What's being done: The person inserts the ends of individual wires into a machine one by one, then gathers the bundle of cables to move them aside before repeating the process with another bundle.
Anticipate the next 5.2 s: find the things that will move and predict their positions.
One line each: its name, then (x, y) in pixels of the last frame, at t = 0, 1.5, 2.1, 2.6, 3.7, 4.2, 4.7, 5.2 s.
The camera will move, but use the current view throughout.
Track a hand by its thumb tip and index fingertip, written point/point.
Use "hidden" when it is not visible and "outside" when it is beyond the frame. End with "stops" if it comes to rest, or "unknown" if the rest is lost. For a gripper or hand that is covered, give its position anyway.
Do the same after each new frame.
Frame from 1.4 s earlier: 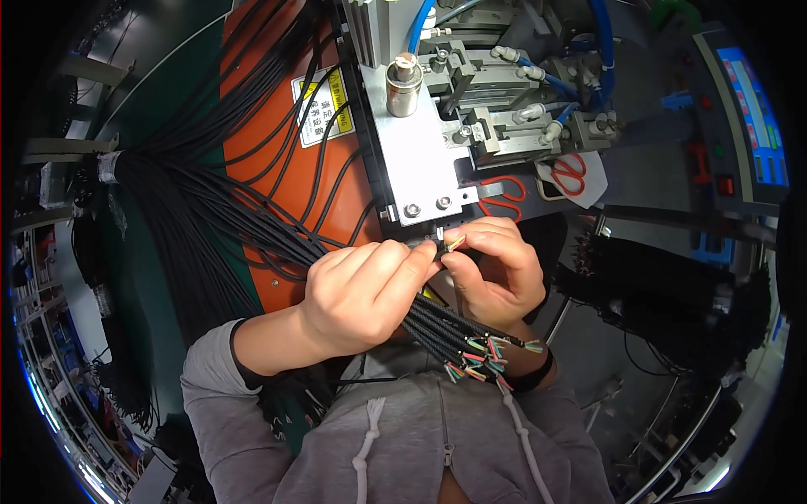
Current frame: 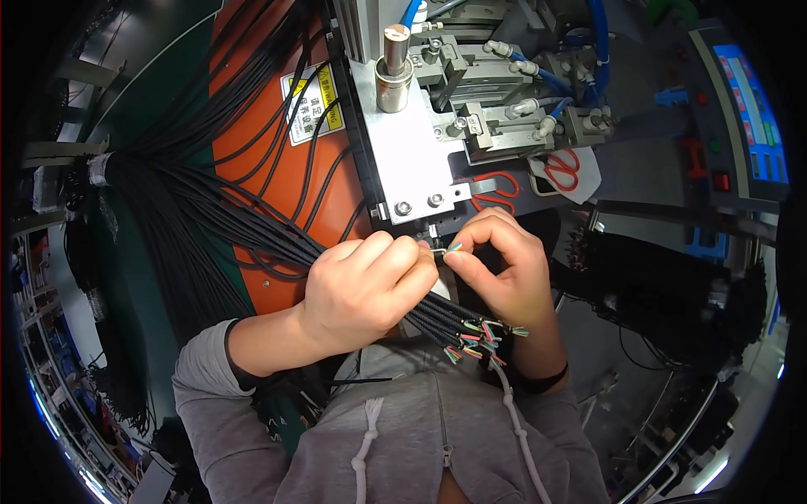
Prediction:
left hand: (414, 270)/(421, 251) (406, 257)/(412, 239) (416, 276)/(422, 256) (427, 280)/(431, 260) (414, 284)/(439, 254) (412, 273)/(442, 241) (411, 261)/(428, 235) (393, 264)/(399, 246)
right hand: (448, 255)/(459, 250) (446, 220)/(450, 221) (491, 297)/(506, 283) (440, 270)/(464, 254) (461, 258)/(472, 252) (454, 230)/(460, 233) (446, 227)/(453, 230) (460, 227)/(469, 229)

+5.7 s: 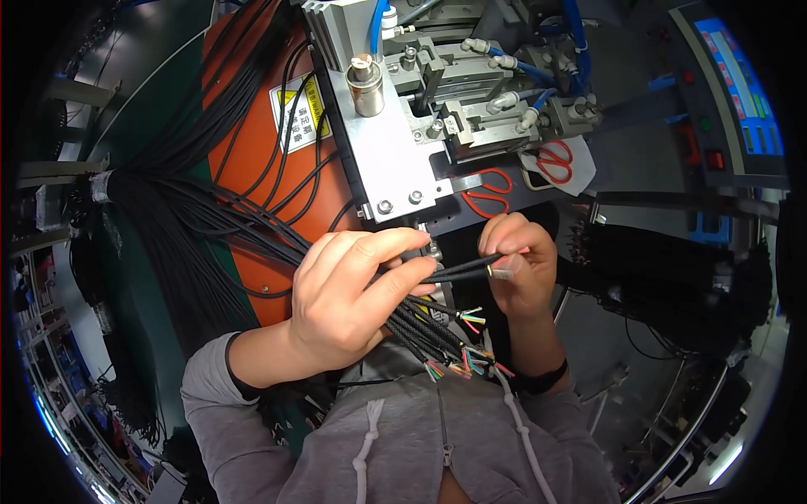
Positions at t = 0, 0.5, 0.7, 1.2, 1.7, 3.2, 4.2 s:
left hand: (425, 286)/(417, 261) (422, 280)/(411, 263) (421, 276)/(409, 266) (401, 282)/(422, 249) (400, 272)/(424, 235) (400, 262)/(417, 236) (396, 260)/(418, 232)
right hand: (499, 268)/(498, 255) (437, 256)/(443, 239) (429, 257)/(440, 247) (448, 259)/(458, 250) (439, 232)/(445, 234) (436, 227)/(442, 229) (432, 228)/(438, 226)

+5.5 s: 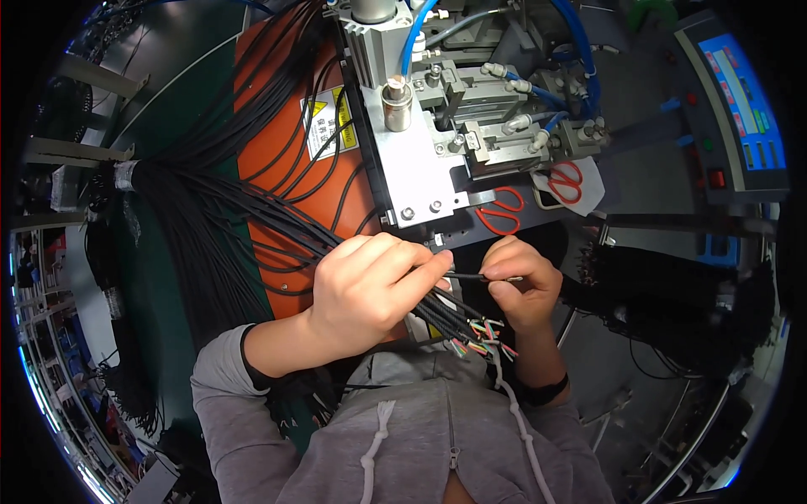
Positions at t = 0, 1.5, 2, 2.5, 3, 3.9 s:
left hand: (428, 278)/(435, 258) (414, 275)/(437, 244) (414, 266)/(430, 241) (394, 269)/(398, 251) (430, 284)/(433, 259) (417, 281)/(434, 254)
right hand: (472, 290)/(481, 275) (452, 238)/(459, 241) (447, 238)/(454, 240) (460, 283)/(469, 272) (452, 281)/(476, 258) (460, 263)/(469, 257)

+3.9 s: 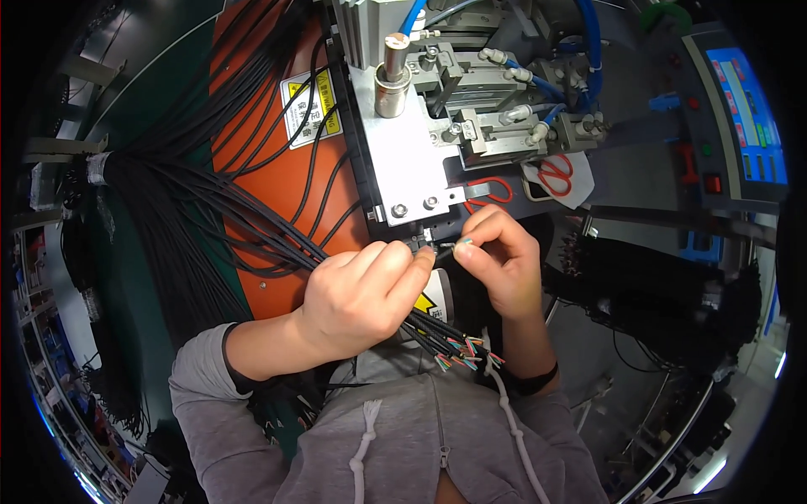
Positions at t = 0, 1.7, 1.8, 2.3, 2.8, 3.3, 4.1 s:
bundle of black cables: (232, 207) (216, 204) (217, 204) (213, 190) (210, 213) (227, 206) (223, 200)
left hand: (408, 279)/(427, 251) (405, 253)/(412, 232) (402, 257)/(409, 236) (396, 262)/(396, 247) (418, 281)/(429, 257) (418, 283)/(406, 275) (416, 280)/(408, 270)
right hand: (453, 260)/(463, 254) (433, 223)/(440, 219) (432, 226)/(439, 222) (436, 287)/(441, 272) (447, 263)/(456, 245) (432, 282)/(439, 259) (425, 273)/(438, 265)

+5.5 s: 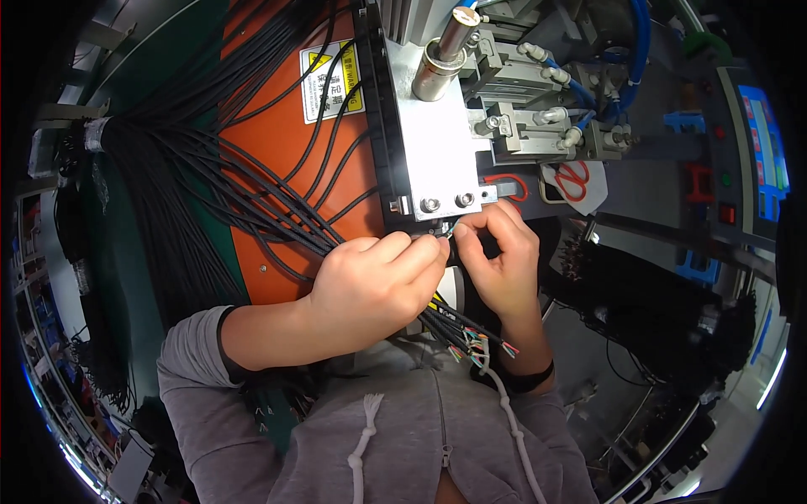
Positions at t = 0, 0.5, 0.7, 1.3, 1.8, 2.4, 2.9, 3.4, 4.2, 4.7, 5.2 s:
left hand: (416, 269)/(443, 241) (418, 259)/(431, 240) (412, 257)/(425, 236) (403, 261)/(425, 233) (392, 261)/(404, 238) (441, 288)/(446, 264) (424, 274)/(440, 258) (416, 270)/(450, 248) (413, 254)/(429, 233) (413, 267)/(423, 244) (430, 281)/(437, 260)
right hand: (460, 229)/(467, 229) (456, 228)/(463, 229) (463, 221)/(467, 219) (456, 224)/(462, 219) (481, 285)/(492, 267) (458, 285)/(480, 260) (460, 258)/(482, 257) (465, 240)/(475, 242) (455, 218)/(460, 222) (458, 302)/(468, 295) (448, 273)/(475, 259)

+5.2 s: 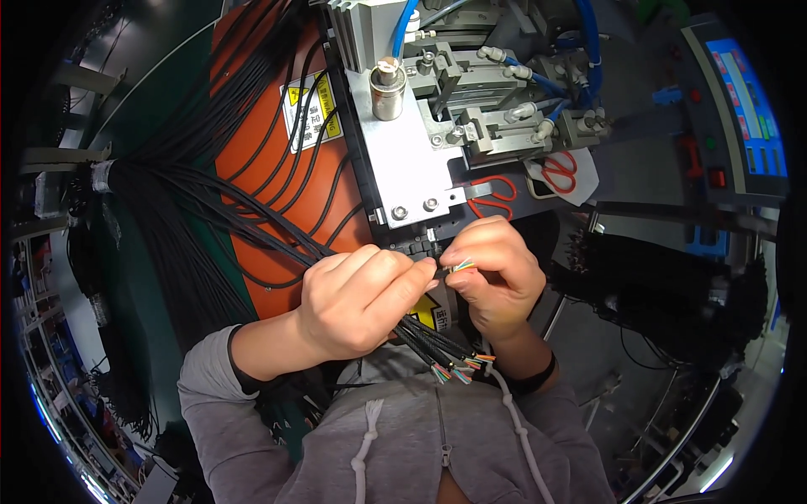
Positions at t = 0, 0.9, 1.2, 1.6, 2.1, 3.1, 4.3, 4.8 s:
left hand: (419, 283)/(420, 262) (409, 270)/(434, 240) (408, 265)/(427, 237) (394, 269)/(405, 249) (441, 285)/(441, 261) (427, 277)/(421, 268) (412, 284)/(407, 270) (412, 276)/(428, 249)
right hand: (432, 274)/(456, 257) (445, 234)/(455, 233) (443, 232)/(450, 234) (440, 231)/(446, 228) (460, 285)/(468, 266) (435, 266)/(448, 252) (415, 276)/(431, 266) (459, 250)/(467, 249)

